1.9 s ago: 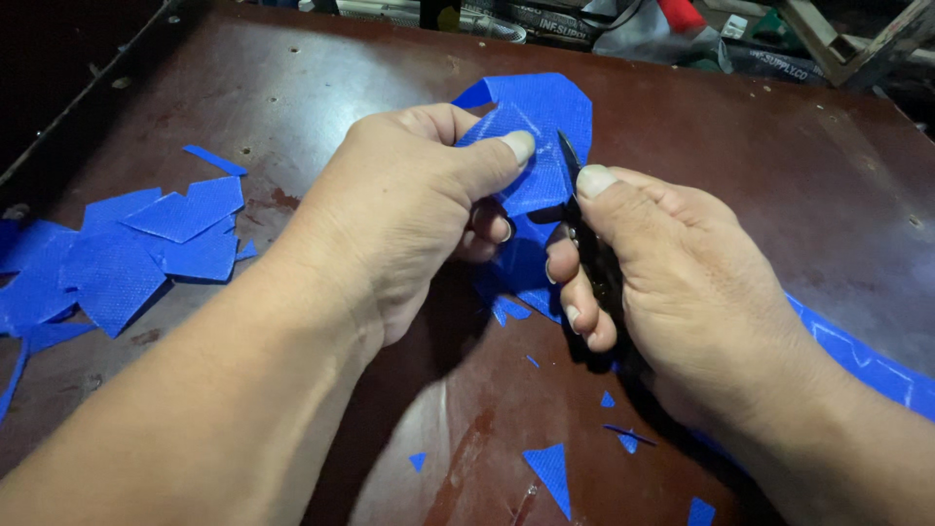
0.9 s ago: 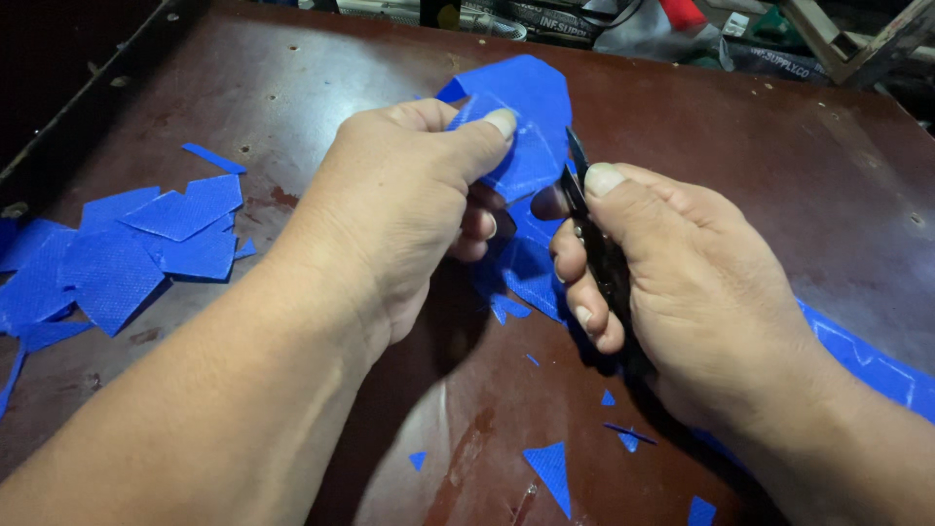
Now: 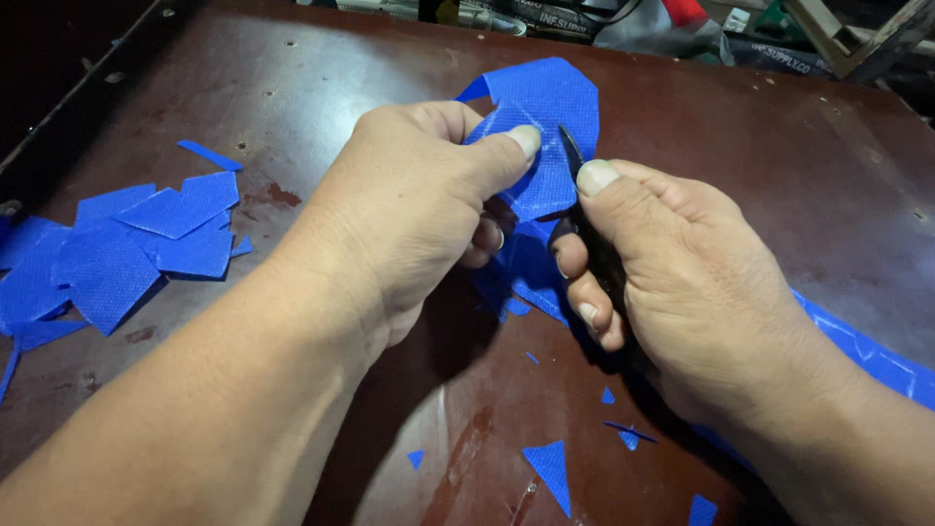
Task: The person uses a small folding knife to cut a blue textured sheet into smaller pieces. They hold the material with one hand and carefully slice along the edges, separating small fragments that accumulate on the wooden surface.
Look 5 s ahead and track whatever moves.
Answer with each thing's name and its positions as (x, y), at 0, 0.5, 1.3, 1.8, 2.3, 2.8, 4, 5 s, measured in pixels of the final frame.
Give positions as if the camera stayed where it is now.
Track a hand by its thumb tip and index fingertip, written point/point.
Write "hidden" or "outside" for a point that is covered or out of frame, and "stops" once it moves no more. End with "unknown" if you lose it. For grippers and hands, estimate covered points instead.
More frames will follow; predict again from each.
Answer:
blue textured sheet with chalk outlines: (544, 153) (544, 158) (556, 173) (556, 150) (554, 147) (488, 116) (535, 128) (538, 132)
black folding snips: (596, 245) (594, 247) (599, 250) (604, 247) (607, 246) (617, 244) (592, 258) (590, 261)
left hand: (533, 130)/(512, 175) (534, 136)/(516, 176) (546, 152)/(508, 190) (560, 182)/(535, 194) (555, 183)/(534, 187) (489, 147)/(490, 141) (514, 124)/(491, 155) (517, 132)/(503, 163)
right hand: (585, 165)/(582, 245) (575, 168)/(580, 236) (581, 166)/(581, 234) (584, 165)/(585, 228) (586, 163)/(590, 222) (618, 166)/(551, 194) (569, 180)/(530, 226) (567, 182)/(532, 229)

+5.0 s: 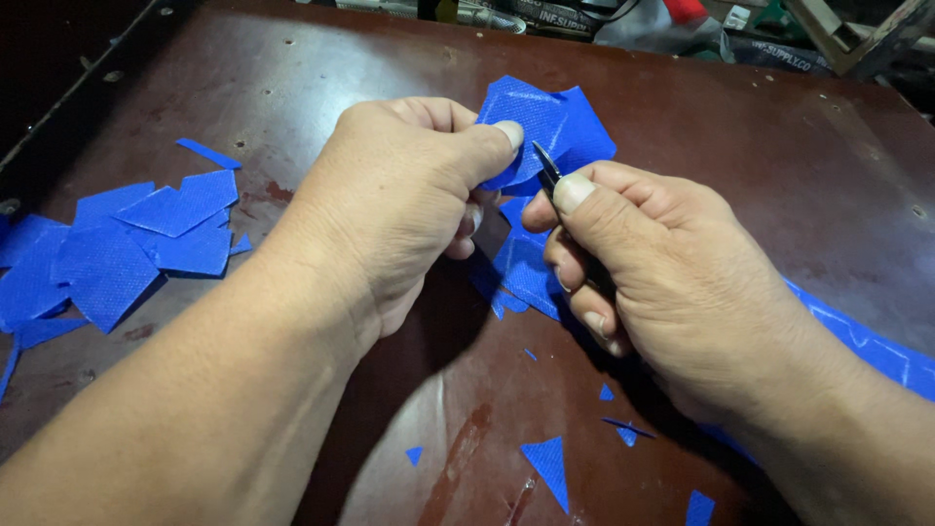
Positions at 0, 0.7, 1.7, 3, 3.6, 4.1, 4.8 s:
blue textured sheet with chalk outlines: (535, 129) (534, 128) (512, 130) (520, 141) (515, 131) (524, 116) (525, 128)
black folding snips: (587, 257) (587, 257) (590, 252) (608, 245) (605, 254) (601, 244) (596, 247)
left hand: (515, 129)/(500, 160) (514, 127)/(500, 157) (505, 117)/(481, 129) (506, 123)/(459, 147) (497, 110)/(464, 144) (531, 138)/(475, 150) (544, 157)/(486, 167)
right hand: (564, 179)/(530, 226) (560, 184)/(531, 226) (569, 174)/(530, 218) (599, 165)/(545, 205) (590, 169)/(551, 190) (596, 165)/(540, 194) (578, 169)/(572, 224)

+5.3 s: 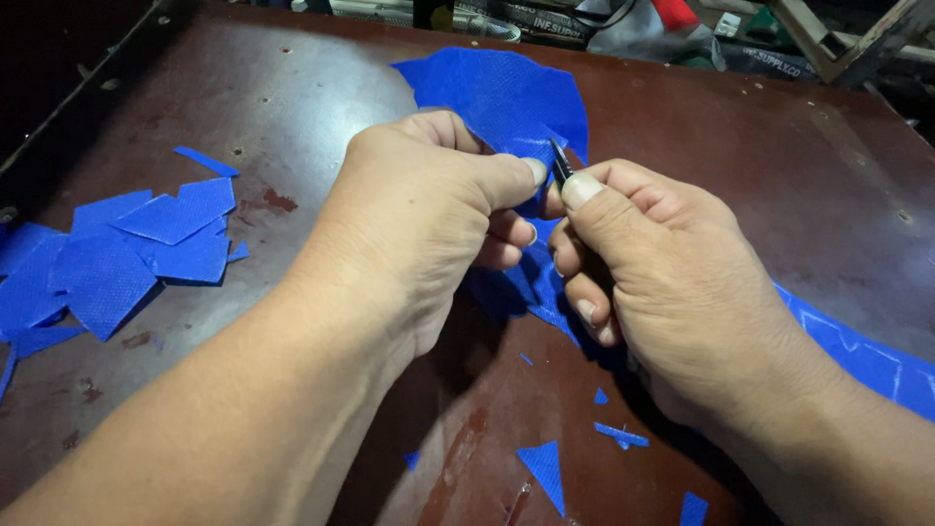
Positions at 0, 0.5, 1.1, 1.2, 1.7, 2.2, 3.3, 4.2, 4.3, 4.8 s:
blue textured sheet with chalk outlines: (523, 137) (522, 136) (514, 146) (515, 148) (516, 173) (520, 152) (543, 158) (543, 160) (543, 161) (549, 169)
black folding snips: (589, 254) (594, 253) (602, 254) (611, 249) (613, 247) (585, 257) stops
left hand: (536, 174)/(493, 181) (539, 170)/(493, 174) (502, 141)/(473, 158) (497, 144)/(473, 152) (492, 156)/(494, 166) (509, 132)/(496, 170) (534, 151)/(510, 189) (531, 154)/(512, 193) (530, 155)/(511, 191) (541, 157)/(515, 198)
right hand: (568, 179)/(564, 227) (573, 184)/(555, 208) (588, 180)/(538, 210) (605, 179)/(549, 206) (612, 176)/(554, 202) (571, 183)/(523, 220) (572, 175)/(549, 222) (562, 184)/(548, 220) (563, 187)/(551, 220) (563, 181)/(569, 239)

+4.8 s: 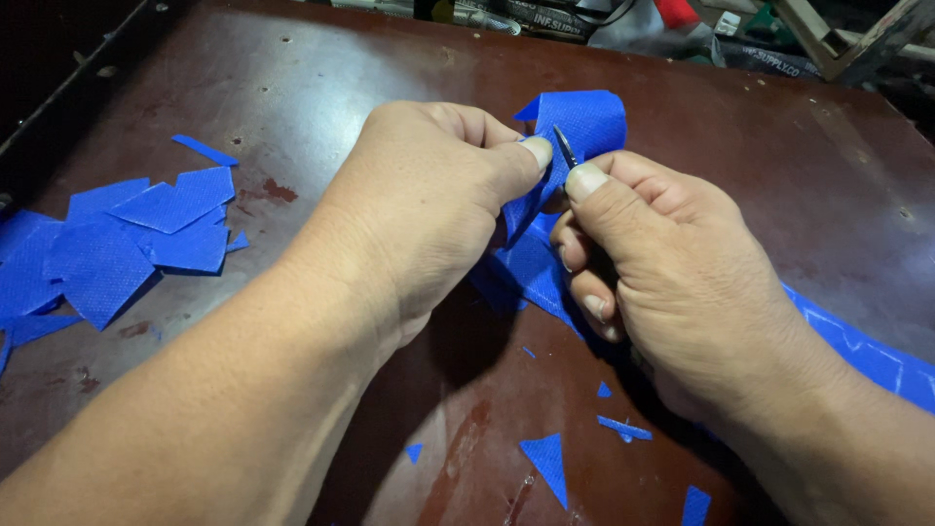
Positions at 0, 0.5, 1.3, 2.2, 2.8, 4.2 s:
blue textured sheet with chalk outlines: (555, 158) (554, 158) (566, 181) (562, 190) (558, 166) (503, 101)
black folding snips: (593, 245) (593, 246) (598, 244) (640, 227) (643, 224) (594, 225)
left hand: (547, 147)/(520, 187) (532, 153)/(523, 176) (565, 167)/(558, 186) (584, 194)/(552, 173) (556, 186)/(532, 193) (465, 102)/(458, 126)
right hand: (569, 171)/(574, 229) (572, 172)/(574, 223) (575, 161)/(591, 227) (580, 202)/(604, 184) (583, 175)/(609, 177) (582, 146)/(527, 177)

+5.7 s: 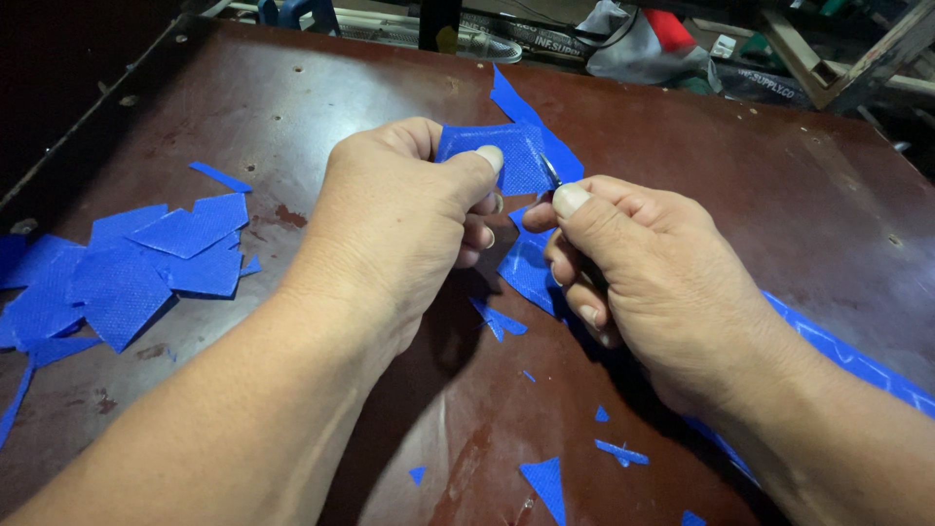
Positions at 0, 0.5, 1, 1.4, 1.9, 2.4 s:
blue textured sheet with chalk outlines: (514, 158) (516, 158) (517, 160) (525, 166) (527, 165) (533, 171)
left hand: (489, 168)/(481, 182) (492, 161)/(486, 183) (492, 162)/(486, 186) (501, 170)/(493, 183) (505, 167)/(496, 184) (511, 167)/(505, 187)

